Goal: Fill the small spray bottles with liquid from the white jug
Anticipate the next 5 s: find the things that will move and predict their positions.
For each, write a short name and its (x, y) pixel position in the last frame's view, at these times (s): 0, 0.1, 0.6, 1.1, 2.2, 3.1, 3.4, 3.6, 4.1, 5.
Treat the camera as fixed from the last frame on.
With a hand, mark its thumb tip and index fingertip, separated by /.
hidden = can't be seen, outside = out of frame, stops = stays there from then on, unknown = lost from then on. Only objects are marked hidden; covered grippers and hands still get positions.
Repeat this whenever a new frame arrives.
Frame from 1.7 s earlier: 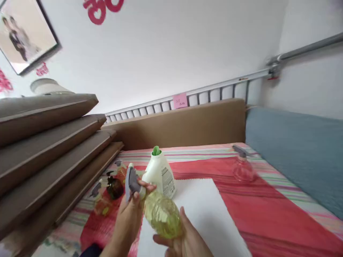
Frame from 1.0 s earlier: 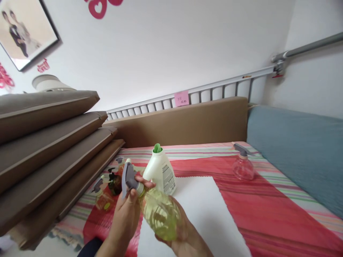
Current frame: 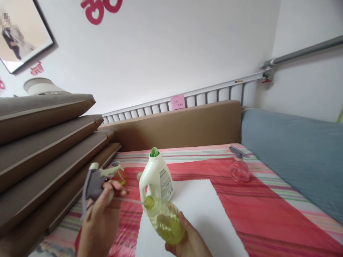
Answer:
yellow ribbed spray bottle: (165, 220) (171, 216) (205, 194) (216, 195) (237, 189) (239, 174) (239, 166) (239, 164) (233, 163) (233, 158)
grey and pale green spray head: (96, 183) (86, 184) (120, 195) (135, 213) hidden (134, 211) stops
white jug with green spout: (157, 178) (157, 178) (157, 178) (157, 178) (168, 186) (175, 190) (178, 187) (177, 188) (172, 188) (173, 189)
left hand: (111, 189)/(111, 190) (100, 185)/(100, 189) (130, 192)/(128, 195) (147, 214)/(146, 213) (155, 186)/(153, 181) (167, 186)/(170, 182) (170, 180)/(173, 180) stops
right hand: (178, 211)/(166, 210) (182, 207)/(171, 208) (218, 195)/(206, 189) (231, 197)/(217, 190) (257, 192)/(239, 183) (260, 170)/(248, 168) (254, 158)/(241, 160) (255, 155)/(244, 156) (246, 152)/(238, 153) (244, 147)/(241, 147)

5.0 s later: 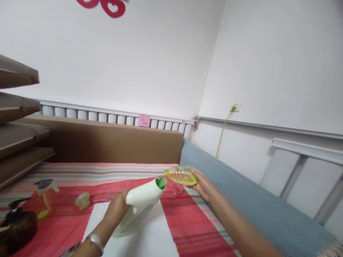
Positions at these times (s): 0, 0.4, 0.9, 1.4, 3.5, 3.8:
yellow ribbed spray bottle: (182, 176) (182, 176) (180, 175) (180, 175) (164, 166) (163, 165)
right hand: (189, 168)/(187, 168) (189, 169)/(186, 168) (187, 167)/(186, 168) (185, 166)/(186, 166) (162, 172)/(163, 152) (163, 169)/(164, 151)

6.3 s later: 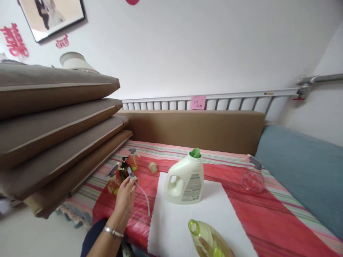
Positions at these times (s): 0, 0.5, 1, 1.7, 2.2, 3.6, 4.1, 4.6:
yellow ribbed spray bottle: hidden hidden (170, 214) (173, 222) (176, 236) (170, 227) (164, 230) (153, 234)
grey and pale green spray head: (131, 175) (105, 172) (119, 181) (143, 185) (144, 192) (142, 188) (143, 187) (156, 209)
left hand: (134, 179)/(133, 177) (114, 177)/(114, 171) (130, 187)/(128, 183) (149, 198)/(148, 191) (148, 205)/(150, 194) (151, 198)/(149, 190) (151, 198)/(151, 189) (160, 223)/(160, 213)

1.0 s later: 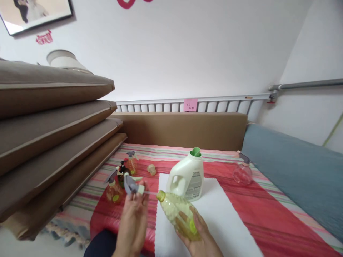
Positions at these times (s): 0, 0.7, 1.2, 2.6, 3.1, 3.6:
yellow ribbed spray bottle: (180, 213) (186, 221) (192, 234) (182, 226) (178, 230) (165, 237)
grey and pale green spray head: (132, 186) (158, 187) (163, 193) (157, 190) (156, 189) (167, 210)
left hand: (138, 192)/(135, 188) (161, 200)/(157, 193) (163, 207)/(161, 196) (162, 199)/(158, 192) (162, 199)/(159, 192) (171, 225)/(169, 215)
right hand: (197, 214)/(189, 205) (203, 229)/(191, 211) (204, 226)/(184, 227) (196, 240)/(188, 216) unknown

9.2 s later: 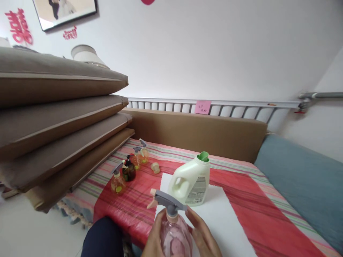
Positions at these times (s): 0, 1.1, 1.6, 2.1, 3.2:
clear pink spray bottle: (176, 238) (194, 247) (191, 246) (189, 244) (185, 251)
grey and pink spray head: (168, 202) (158, 219) hidden hidden (152, 209)
left hand: (182, 251)/(174, 210) (182, 244)/(180, 247) unknown

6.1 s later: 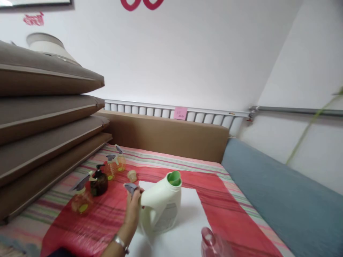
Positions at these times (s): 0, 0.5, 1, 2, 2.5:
white jug with green spout: (161, 206) (164, 206) (170, 205) (181, 202) (181, 202)
clear pink spray bottle: hidden (232, 201) (237, 187) (243, 187) (243, 188)
grey and pink spray head: (132, 188) (135, 187) (144, 182) (161, 174) (162, 175)
left hand: (139, 189)/(141, 192) (146, 188)/(147, 190) unknown

